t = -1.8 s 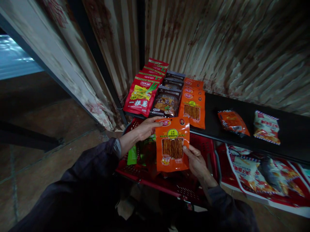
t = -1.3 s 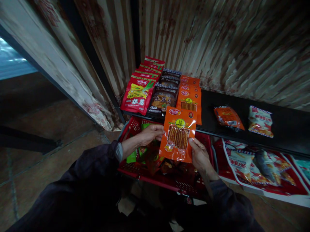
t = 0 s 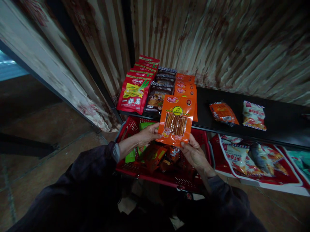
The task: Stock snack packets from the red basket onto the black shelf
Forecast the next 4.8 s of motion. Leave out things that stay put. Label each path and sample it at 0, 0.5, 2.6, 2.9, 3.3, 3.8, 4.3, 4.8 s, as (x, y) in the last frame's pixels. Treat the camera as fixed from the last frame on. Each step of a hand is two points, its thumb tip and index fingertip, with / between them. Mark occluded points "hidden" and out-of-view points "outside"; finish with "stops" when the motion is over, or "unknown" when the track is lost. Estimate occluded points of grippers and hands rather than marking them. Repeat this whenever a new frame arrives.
orange snack-stick packet: (176, 121) (178, 129) (169, 140) (166, 140) (169, 145) (171, 144) (171, 147) (167, 136)
left hand: (165, 139)/(168, 127) (165, 146)/(168, 138) (161, 135)/(166, 135) (159, 131)/(166, 135) (160, 135)/(168, 139) (162, 136)/(163, 136) (164, 139)/(165, 138) (157, 128)/(158, 127)
right hand: (182, 142)/(182, 131) (190, 134)/(187, 130) (172, 152)/(167, 143) (185, 139)/(184, 135) (186, 135)/(183, 135) (186, 134)/(184, 133) (186, 134)/(183, 133) (182, 137)/(179, 136)

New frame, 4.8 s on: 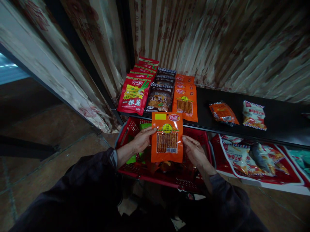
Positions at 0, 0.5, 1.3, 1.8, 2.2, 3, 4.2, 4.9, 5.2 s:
orange snack-stick packet: (167, 137) (168, 134) (165, 125) (166, 124) (166, 127) (175, 128) (172, 127) (181, 122) (188, 107)
left hand: (158, 129)/(159, 128) (158, 133)/(161, 129) (159, 138)/(162, 127) (158, 138)/(162, 127) (161, 142)/(164, 131) (166, 145)/(167, 133) (163, 144)/(165, 138) (171, 135)/(172, 122) (174, 118)/(175, 104)
right hand: (183, 138)/(180, 137) (181, 138)/(180, 136) (176, 144)/(174, 137) (179, 142)/(175, 136) (179, 142)/(179, 132) (178, 146)/(175, 139) (178, 148)/(175, 137) (190, 133)/(184, 133) (195, 115)/(193, 118)

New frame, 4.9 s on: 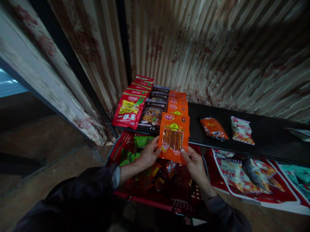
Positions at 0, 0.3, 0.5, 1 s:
orange snack-stick packet: (173, 137) (180, 123) (180, 118) (177, 118)
left hand: (164, 150)/(165, 137) (168, 133)/(168, 120) (167, 127)/(171, 117) (166, 128)/(169, 125)
right hand: (182, 150)/(177, 148) (186, 131)/(185, 133) (186, 124)/(185, 127) (185, 127)/(185, 131)

